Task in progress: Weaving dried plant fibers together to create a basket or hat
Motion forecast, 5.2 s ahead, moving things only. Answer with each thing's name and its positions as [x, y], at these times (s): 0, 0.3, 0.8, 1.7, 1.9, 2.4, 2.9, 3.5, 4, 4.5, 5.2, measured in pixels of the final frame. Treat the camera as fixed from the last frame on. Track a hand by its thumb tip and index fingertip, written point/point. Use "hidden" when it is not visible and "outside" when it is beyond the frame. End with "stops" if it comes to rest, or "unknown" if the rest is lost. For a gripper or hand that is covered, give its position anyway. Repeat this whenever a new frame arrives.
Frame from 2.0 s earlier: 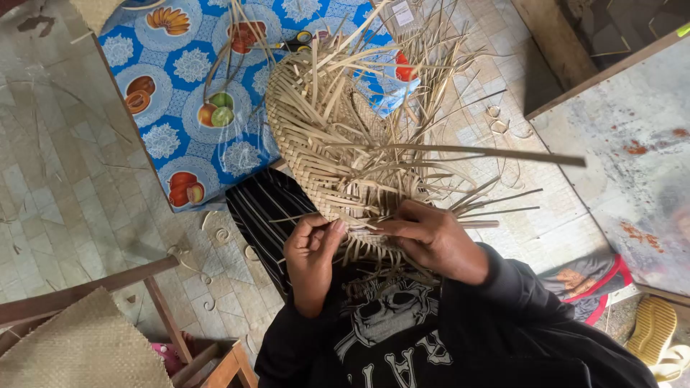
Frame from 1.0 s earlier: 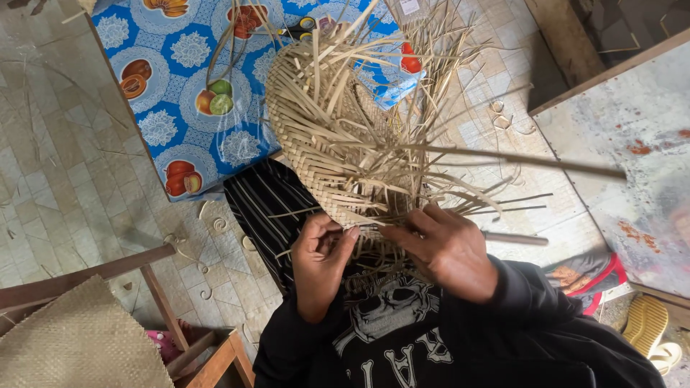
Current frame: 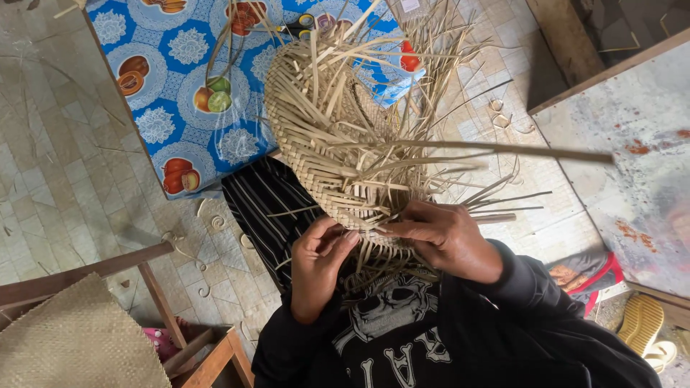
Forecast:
partly woven straw hat: [341, 140] [342, 139] [340, 140] [339, 139] [344, 138] [354, 132] [346, 137] [344, 138] [337, 141] stops
left hand: [357, 237]/[350, 220] [351, 241]/[342, 216] [353, 240]/[347, 224] [360, 237]/[361, 240] [334, 235]/[331, 215] [355, 264]/[365, 262] [354, 236]/[350, 232] [354, 234]/[350, 230] [358, 247]/[341, 235] [354, 240]/[348, 248] [334, 234]/[334, 242]
right hand: [409, 227]/[376, 229] [413, 230]/[374, 229] [418, 237]/[377, 229] [387, 236]/[388, 232] [386, 230]/[385, 227] [385, 223]/[384, 219] [384, 231]/[381, 227] [383, 232]/[380, 230] [378, 237]/[378, 236] [388, 241]/[375, 242] [421, 233]/[388, 229]

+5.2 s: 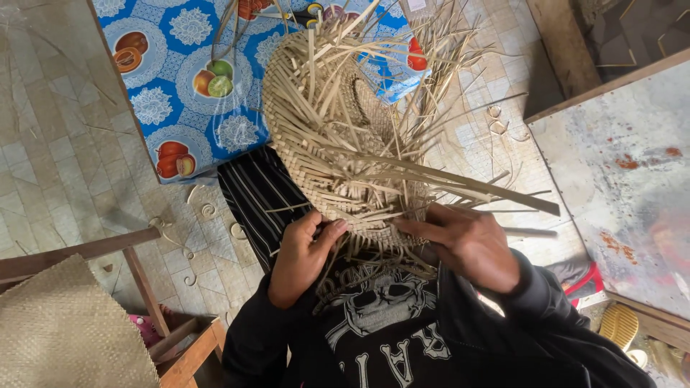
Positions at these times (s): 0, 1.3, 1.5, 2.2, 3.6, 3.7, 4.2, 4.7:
left hand: [335, 227]/[335, 235] [352, 229]/[344, 214] [351, 236]/[340, 232] [342, 245]/[342, 231] [346, 244]/[348, 242] [346, 243]/[346, 242] [348, 242]/[349, 243] [350, 246]/[353, 246]
right hand: [426, 231]/[394, 225] [396, 239]/[371, 231] [399, 238]/[376, 234] [389, 228]/[365, 230] [396, 227]/[370, 231] [394, 226]/[373, 232] [398, 226]/[381, 233] [387, 232]/[381, 236]

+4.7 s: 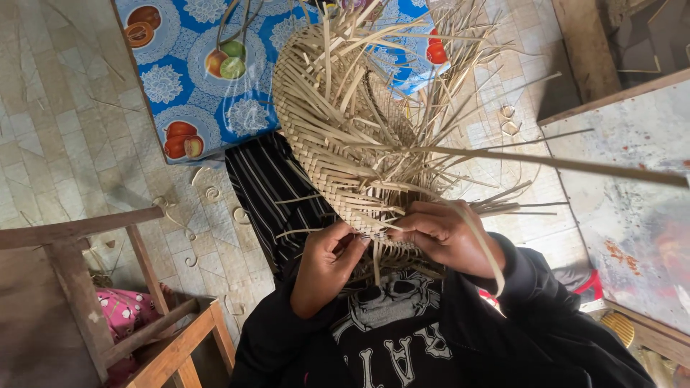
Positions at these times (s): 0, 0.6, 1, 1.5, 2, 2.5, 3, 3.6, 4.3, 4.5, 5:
left hand: [360, 241]/[363, 241] [360, 248]/[368, 245] [361, 239]/[355, 229] [359, 232]/[352, 230] [361, 229]/[347, 229] [362, 232]/[353, 230] [340, 224]/[340, 226] [344, 226]/[341, 226] [353, 235]/[345, 229] [357, 237]/[349, 231] [362, 234]/[352, 235]
right hand: [400, 230]/[394, 233] [383, 225]/[383, 225] [385, 225]/[384, 223] [382, 228]/[381, 226] [382, 227]/[385, 226] [385, 226]/[387, 227] [425, 239]/[409, 231] [412, 232]/[401, 235] [402, 226]/[377, 225] [407, 231]/[379, 226] [398, 229]/[389, 235]

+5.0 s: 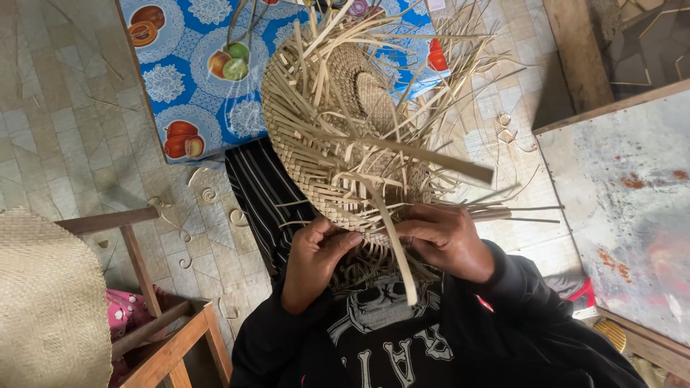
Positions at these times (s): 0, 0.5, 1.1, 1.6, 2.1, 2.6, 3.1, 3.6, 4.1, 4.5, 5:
partly woven straw hat: [345, 136] [345, 132] [342, 134] [340, 132] [345, 128] [352, 125] [354, 123] [361, 116] [354, 123] [351, 124] [345, 127]
left hand: [363, 235]/[353, 236] [352, 237]/[354, 238] [349, 240]/[356, 238] [338, 236]/[349, 234] [352, 244]/[359, 242] [347, 239]/[357, 239] [353, 238]/[360, 236] [374, 309]/[371, 305] [348, 233]/[349, 231] [347, 228]/[346, 227] [349, 228]/[343, 228]
right hand: [399, 230]/[390, 236] [403, 230]/[378, 232] [392, 229]/[381, 233] [380, 233]/[382, 232] [374, 228]/[375, 226] [378, 224]/[380, 222] [377, 223]/[377, 222] [377, 221]/[378, 215] [382, 228]/[380, 222] [378, 228]/[377, 224] [369, 229]/[370, 226]

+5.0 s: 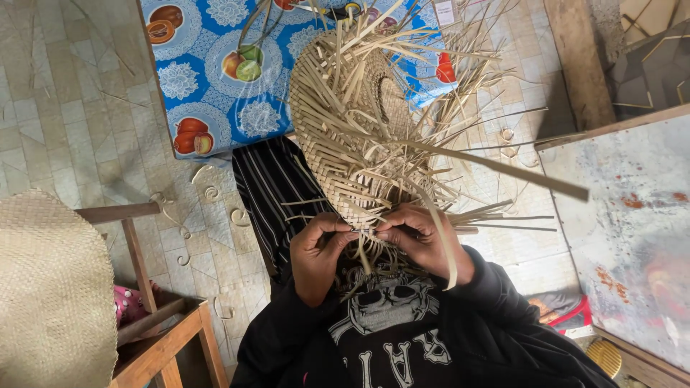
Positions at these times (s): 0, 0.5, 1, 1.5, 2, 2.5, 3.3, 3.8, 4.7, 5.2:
partly woven straw hat: [359, 130] [353, 130] [356, 129] [354, 131] [346, 137] [349, 139] [354, 136] [343, 141] stops
left hand: [357, 230]/[351, 229] [350, 233]/[330, 223] [353, 229]/[348, 229] [349, 227]/[344, 229] [330, 220]/[325, 225] [341, 227]/[336, 235] [359, 238]/[347, 233] [349, 240]/[342, 231] [350, 242]/[352, 241] [350, 240]/[351, 239]
right hand: [377, 231]/[378, 228] [374, 232]/[375, 231] [372, 229]/[376, 229] [403, 242]/[375, 231] [483, 236]/[460, 231] [409, 237]/[393, 241] [394, 235]/[378, 228] [400, 230]/[370, 236] [389, 236]/[364, 240] [402, 230]/[379, 237]

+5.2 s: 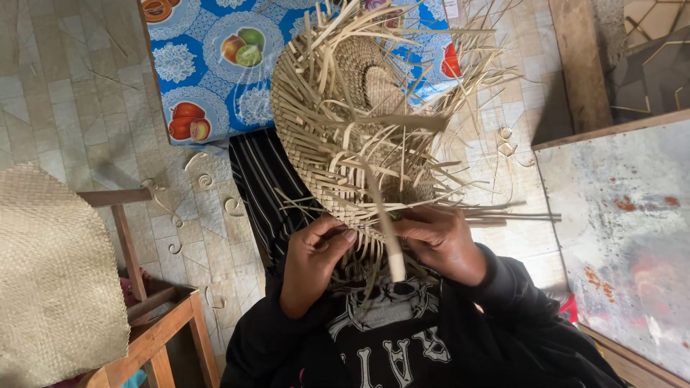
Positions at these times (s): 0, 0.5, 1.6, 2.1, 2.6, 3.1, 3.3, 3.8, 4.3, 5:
right hand: [405, 226]/[382, 233] [399, 227]/[371, 231] [399, 228]/[379, 232] [396, 231]/[371, 234] [393, 232]/[377, 236] [380, 232]/[381, 231] [379, 231]/[381, 226] [379, 236]/[379, 232] [375, 235]/[376, 231] [373, 236]/[373, 231]

